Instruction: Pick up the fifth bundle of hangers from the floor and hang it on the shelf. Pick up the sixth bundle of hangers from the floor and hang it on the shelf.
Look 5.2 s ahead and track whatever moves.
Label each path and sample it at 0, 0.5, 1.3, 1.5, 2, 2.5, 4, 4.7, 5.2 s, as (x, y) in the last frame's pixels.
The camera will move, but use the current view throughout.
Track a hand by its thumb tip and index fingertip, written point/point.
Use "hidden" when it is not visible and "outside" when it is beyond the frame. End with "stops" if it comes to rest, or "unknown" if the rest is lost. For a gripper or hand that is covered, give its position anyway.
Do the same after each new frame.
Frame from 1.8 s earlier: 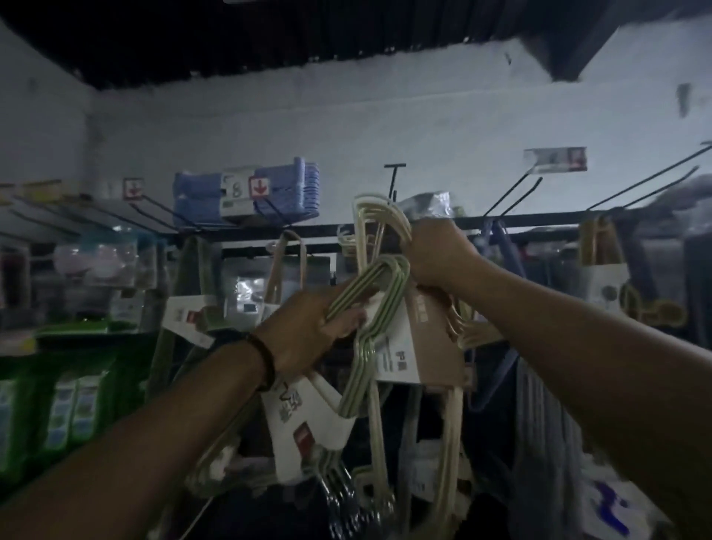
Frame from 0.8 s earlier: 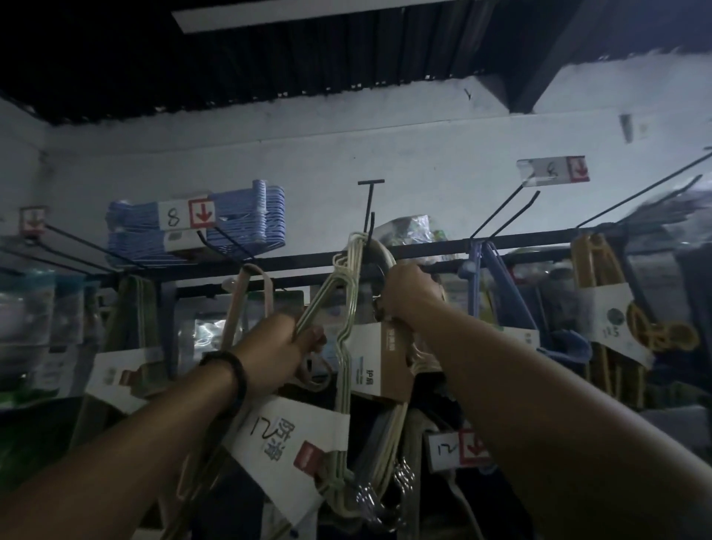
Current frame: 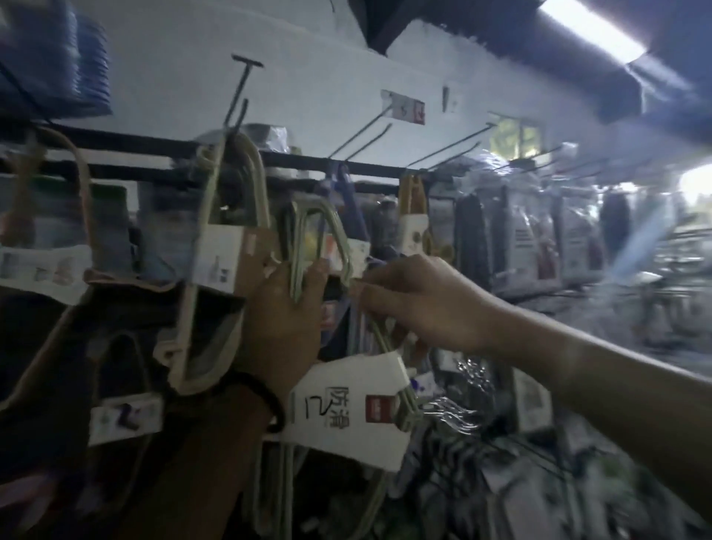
green hanger bundle with metal hooks: (339, 406) (531, 442) (525, 366) (526, 359) (517, 347) (524, 355) (483, 352) (493, 360) hidden
left hand: (319, 258)/(326, 261) (487, 344)/(492, 360) (512, 369)/(500, 324) (516, 368)/(505, 329) (505, 353)/(496, 322) (502, 295)/(507, 266) (489, 297)/(493, 272) outside unknown
right hand: (347, 286)/(369, 322) (513, 382)/(509, 372) (520, 324)/(515, 323) (526, 321)/(519, 318) (511, 319)/(507, 315) (514, 318)/(511, 314) (478, 324)/(474, 317) outside unknown

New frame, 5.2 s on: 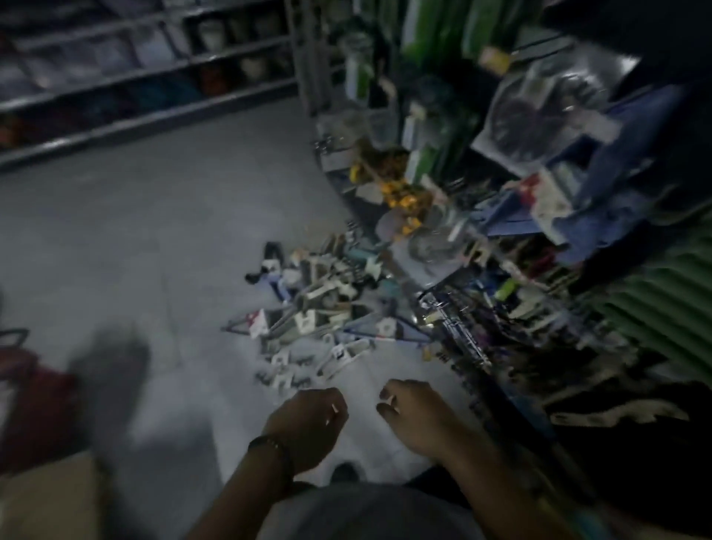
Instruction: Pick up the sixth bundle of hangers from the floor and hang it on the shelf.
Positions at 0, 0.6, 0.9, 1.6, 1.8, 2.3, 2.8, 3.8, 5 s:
green hanger bundle with green hooks: (309, 321) (309, 321) (309, 321) (303, 330) (304, 340) (300, 353) (301, 353) (300, 358) (307, 361)
pale gray hanger bundle with red label: (258, 324) (258, 324) (258, 324) (258, 324) (258, 324) (256, 322) (250, 306) (301, 355) (306, 361)
left hand: (344, 409)/(344, 414) (293, 314)/(296, 318) (301, 327)/(303, 332) (307, 332)/(310, 337) (305, 344)/(308, 347) (303, 354)/(289, 352) (296, 348)/(291, 351) (297, 350)/(300, 353) (304, 360)/(303, 356)
right hand: (375, 406)/(381, 397) (329, 291)/(336, 297) (333, 304)/(339, 303) (323, 345)/(326, 328) (316, 355)/(324, 346) (287, 321)/(275, 315) (264, 306)/(268, 302) (323, 333)/(326, 331) (327, 335)/(326, 331)

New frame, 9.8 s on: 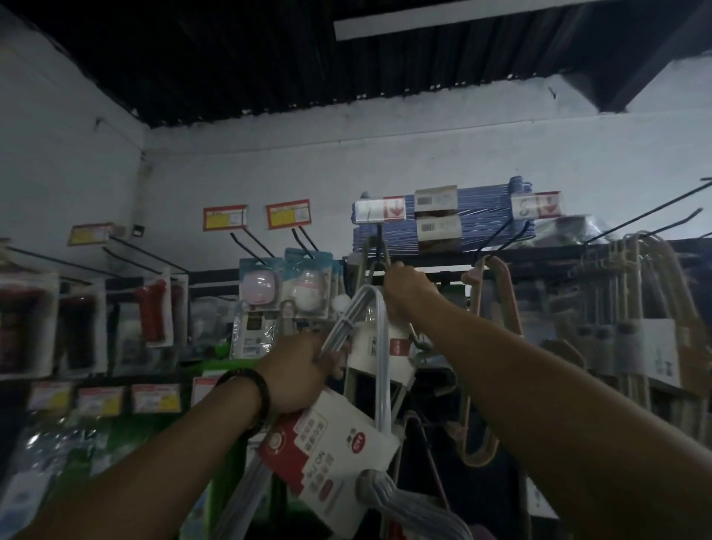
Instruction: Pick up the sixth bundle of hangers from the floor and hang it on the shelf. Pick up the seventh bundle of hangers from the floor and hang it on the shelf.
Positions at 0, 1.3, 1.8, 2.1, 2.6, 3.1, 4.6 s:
green hanger bundle with green hooks: (384, 345) (381, 360) stops
pale gray hanger bundle with red label: (332, 457) outside outside outside outside hidden hidden
left hand: (338, 346)/(344, 361) outside/(414, 528) outside/(403, 491) unknown
right hand: (390, 303)/(396, 285) outside (455, 493)/(451, 468) unknown

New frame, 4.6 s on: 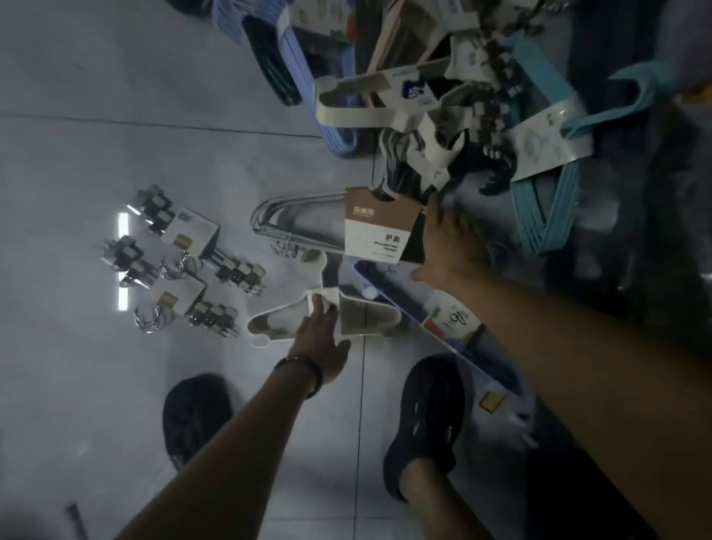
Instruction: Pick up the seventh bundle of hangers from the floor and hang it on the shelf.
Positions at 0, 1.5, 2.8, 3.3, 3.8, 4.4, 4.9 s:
gray hanger bundle with brown label: (380, 226) (211, 348) outside hidden hidden hidden hidden
cream hanger bundle with blue logo: (325, 314) (330, 313) (324, 376) hidden hidden hidden hidden
left hand: (349, 341)/(338, 303) (221, 356)/(231, 352) outside unknown
right hand: (411, 278)/(440, 195) (338, 314)/(344, 286) outside/(338, 371) unknown

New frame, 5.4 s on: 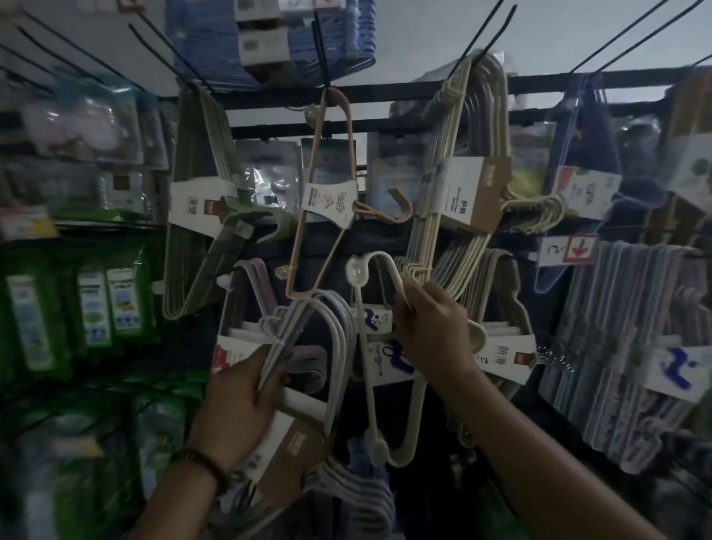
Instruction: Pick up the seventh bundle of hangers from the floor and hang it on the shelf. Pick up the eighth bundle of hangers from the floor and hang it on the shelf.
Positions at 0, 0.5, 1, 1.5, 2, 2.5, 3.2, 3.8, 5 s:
gray hanger bundle with brown label: (284, 445) (301, 431) (329, 410) (446, 260) (505, 142) (503, 166) (505, 180) (495, 187) hidden
cream hanger bundle with blue logo: (389, 360) (374, 326) (375, 317) (375, 317) (375, 317) (375, 317) (375, 317) (375, 317) hidden
left hand: (279, 366)/(292, 352) (294, 347)/(304, 335) (304, 325)/(316, 315) (426, 177)/(434, 172) (481, 32)/(469, 63) (481, 80)/(460, 105) (480, 176)/(469, 120) (298, 427)/(280, 448) outside
right hand: (403, 293)/(402, 282) (388, 293)/(382, 291) (415, 243)/(402, 267) (486, 158)/(508, 142) (557, 8)/(560, 7) (532, 65)/(536, 57) (518, 114)/(526, 125) (320, 360)/(341, 369) outside

